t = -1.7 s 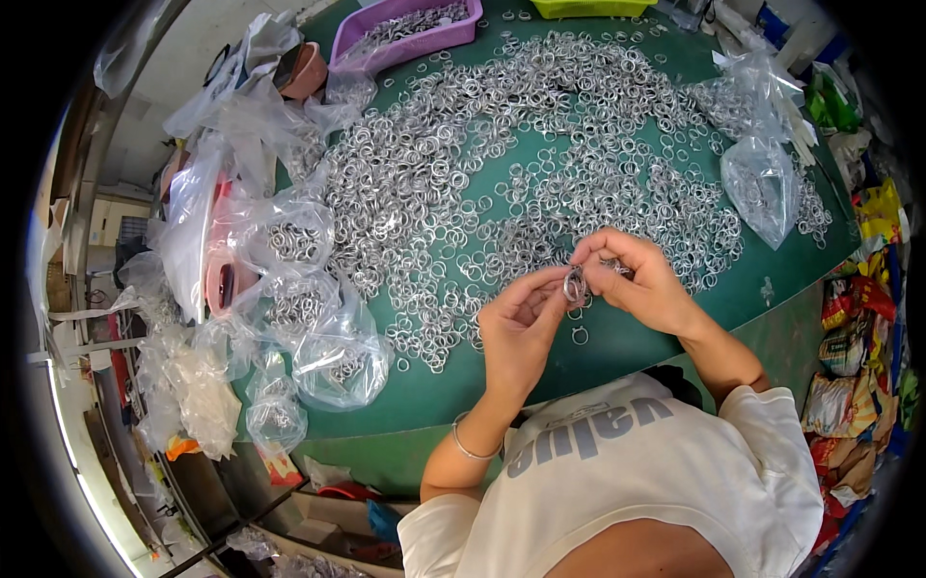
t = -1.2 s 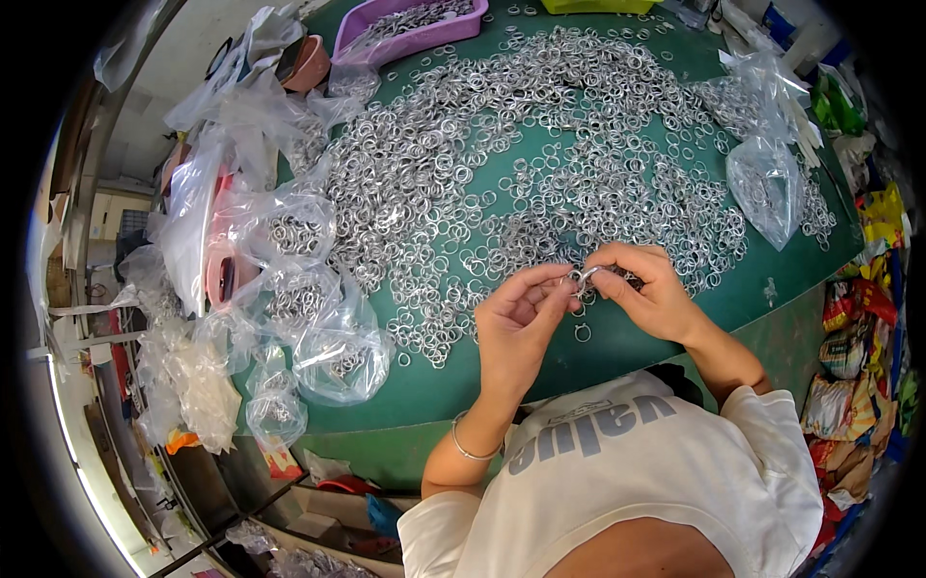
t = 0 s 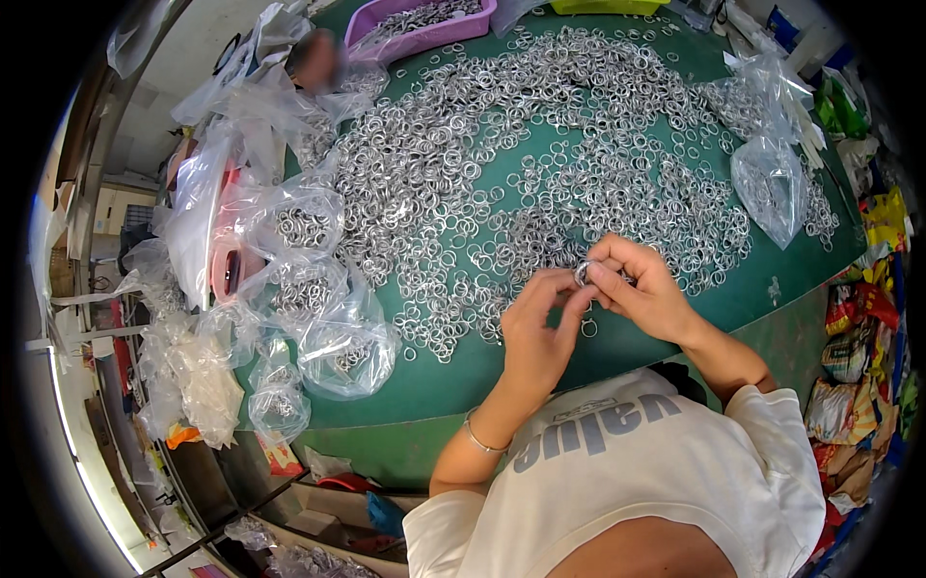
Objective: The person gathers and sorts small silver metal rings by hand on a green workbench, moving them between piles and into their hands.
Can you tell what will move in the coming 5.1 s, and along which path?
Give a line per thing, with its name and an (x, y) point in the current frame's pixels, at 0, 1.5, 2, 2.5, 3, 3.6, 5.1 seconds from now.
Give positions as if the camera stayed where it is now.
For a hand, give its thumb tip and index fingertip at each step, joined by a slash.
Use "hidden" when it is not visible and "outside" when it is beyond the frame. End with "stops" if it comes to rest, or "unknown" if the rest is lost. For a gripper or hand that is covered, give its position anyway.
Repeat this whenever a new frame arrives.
silver metal ring: (584, 273) (578, 291) (578, 300) (583, 305) (580, 307) (582, 321) (590, 359)
handful of silver rings: (625, 276) (624, 294) (624, 300) (630, 306) (628, 311) (629, 324) hidden
left hand: (580, 290)/(580, 278) (555, 312)/(567, 296) (569, 321)/(578, 310) (565, 319)/(575, 313) (563, 318)/(570, 308) (569, 330)/(578, 330) (580, 349)/(576, 357)
right hand: (590, 270)/(587, 278) (583, 290)/(585, 287) (584, 295)/(585, 296) (585, 300)/(579, 299) (584, 300)/(577, 298) (587, 313)/(576, 310) (592, 358)/(600, 350)

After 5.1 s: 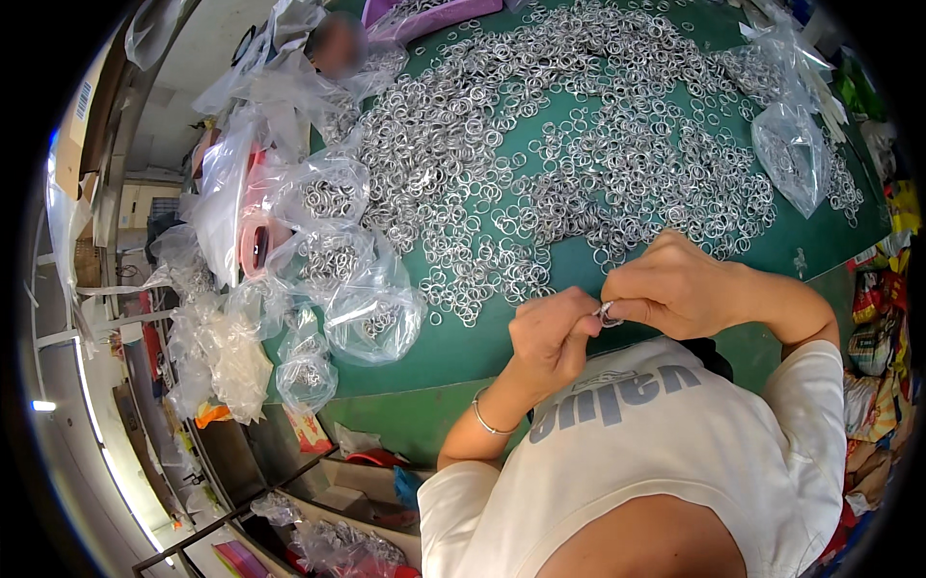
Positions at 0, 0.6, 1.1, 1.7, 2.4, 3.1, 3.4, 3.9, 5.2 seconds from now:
silver metal ring: (609, 314) (605, 311) (590, 270) (605, 255) (603, 227) hidden hidden hidden hidden
handful of silver rings: hidden hidden (619, 275) (631, 272) (627, 249) (591, 232) (558, 247) (373, 318) hidden
left hand: (599, 303)/(596, 312) (586, 291)/(595, 320) (574, 263)/(575, 276) (536, 240)/(554, 236) (534, 224)/(519, 195) (344, 195)/(323, 190) (528, 236)/(557, 228) (353, 302)/(353, 285) (589, 245)/(564, 175)
right hand: (611, 313)/(620, 305) (607, 305)/(612, 302) (582, 287)/(592, 279) (598, 250)/(588, 272) (604, 219)/(591, 236) (579, 188)/(549, 208) (565, 202)/(530, 229) (848, 403)/(824, 426) (654, 279)/(648, 247)

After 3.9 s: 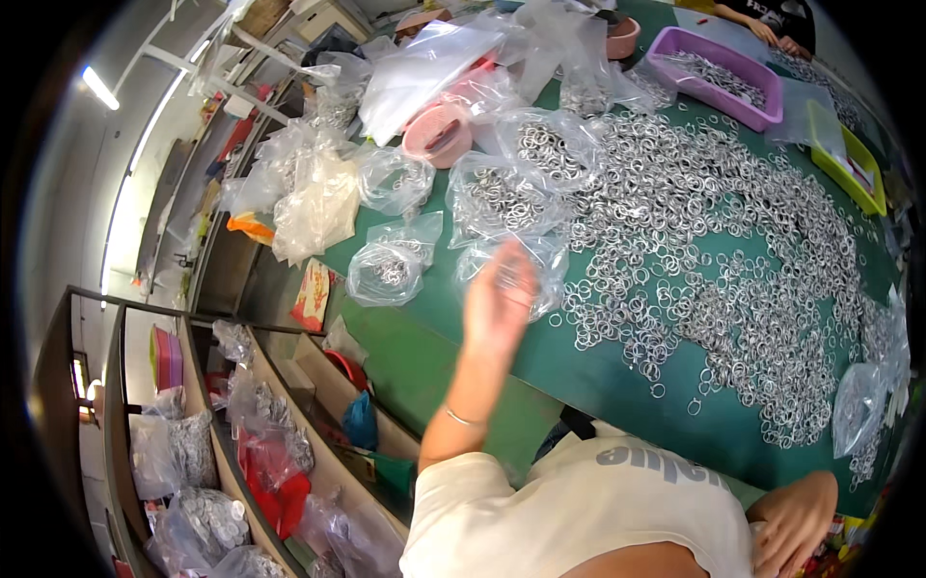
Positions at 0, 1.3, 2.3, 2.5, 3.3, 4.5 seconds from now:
interlocked silver rings: hidden hidden hidden hidden (720, 405) (702, 410)
left hand: (505, 256)/(512, 241) (698, 359)/(724, 298) (668, 284)/(681, 248) (658, 305)/(682, 274) (662, 387)/(675, 368) (689, 407)/(690, 401)
right hand: outside (723, 418)/(738, 393) (724, 385)/(737, 355) (717, 385)/(725, 363) (721, 408)/(727, 404) (707, 412)/(704, 401)

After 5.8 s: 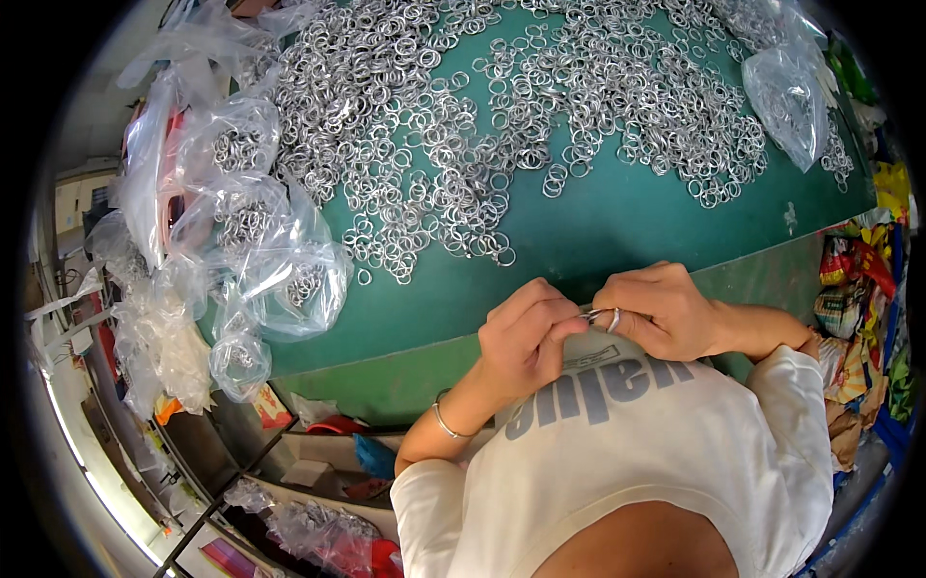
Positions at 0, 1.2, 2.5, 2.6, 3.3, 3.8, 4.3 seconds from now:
handful of silver rings: hidden hidden (619, 226) (617, 224) (603, 208) (592, 195) (579, 190)
left hand: (585, 313)/(575, 314) (580, 322)/(569, 312) (504, 281)/(492, 266) (517, 278)/(494, 259) (481, 213)/(466, 180) (483, 215)/(469, 193) (468, 224)/(458, 209)
right hand: (607, 317)/(599, 315) (610, 312)/(614, 304) (589, 240)/(588, 233) (561, 249)/(554, 231) (531, 189)/(519, 183) (556, 168)/(565, 181) (567, 164)/(567, 180)

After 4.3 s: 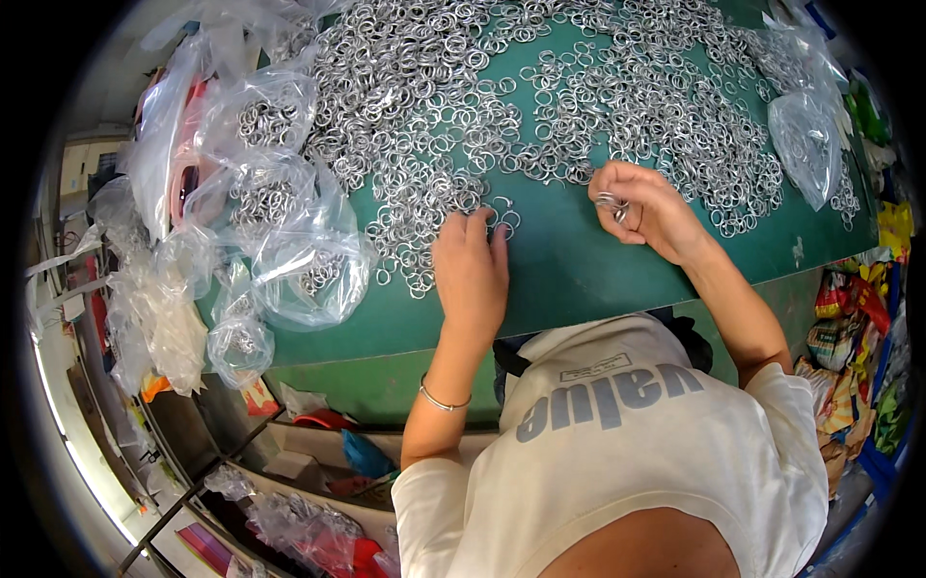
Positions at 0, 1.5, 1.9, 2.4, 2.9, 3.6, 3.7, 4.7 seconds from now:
handful of silver rings: (616, 208) (627, 228) (631, 209) (637, 184) (641, 156) (619, 143) (560, 135) (559, 250)
left hand: (499, 230)/(491, 214) (568, 251)/(565, 243) (528, 239)/(537, 222) (515, 216)/(518, 202) (522, 168)/(518, 157) (488, 163)/(482, 185) (510, 168)/(516, 168) (554, 201)/(585, 196)
right hand: (608, 182)/(605, 197) (599, 224)/(607, 228) (571, 174)/(572, 150) (618, 162)/(622, 143) (638, 118)/(612, 129) (577, 106)/(585, 140) (543, 136)/(557, 140) (571, 272)/(567, 253)

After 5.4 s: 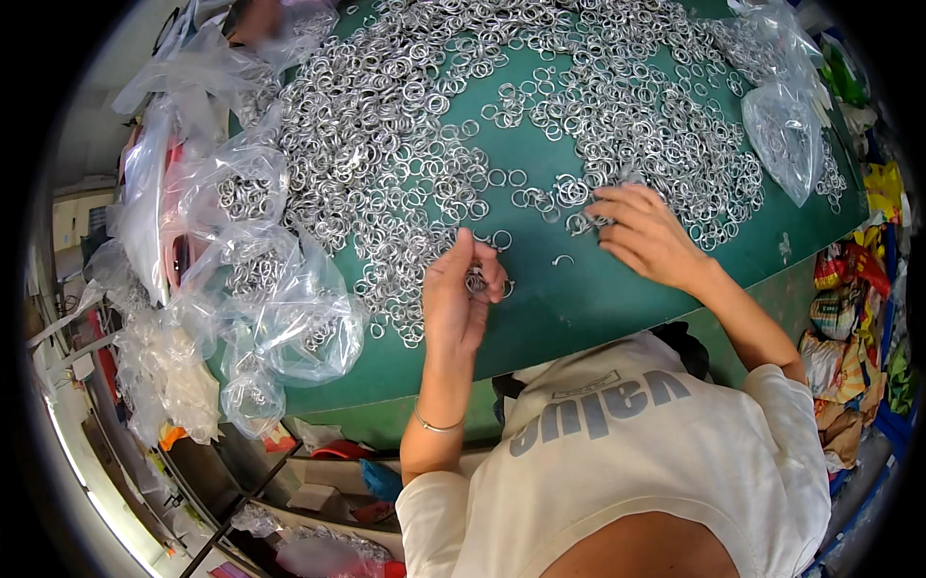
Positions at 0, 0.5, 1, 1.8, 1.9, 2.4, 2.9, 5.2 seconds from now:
handful of silver rings: (476, 280) (463, 240) (450, 201) (435, 152) (436, 156) (440, 175) (464, 221) (438, 159)
small bunch of silver rings: hidden hidden hidden (559, 76) (524, 71) (593, 102) hidden hidden
left hand: (466, 243)/(491, 246) (496, 192)/(495, 182) (456, 150)/(464, 157) (440, 108)/(459, 114) (482, 115)/(468, 112) (449, 137)/(466, 126) (481, 204)/(474, 190) (462, 149)/(460, 153)
right hand: (608, 248)/(607, 238) (532, 181)/(527, 170) (526, 177)/(528, 167) (539, 59)/(529, 69) (506, 81)/(511, 80) (586, 111)/(590, 108) (476, 141)/(474, 125) (482, 133)/(489, 116)

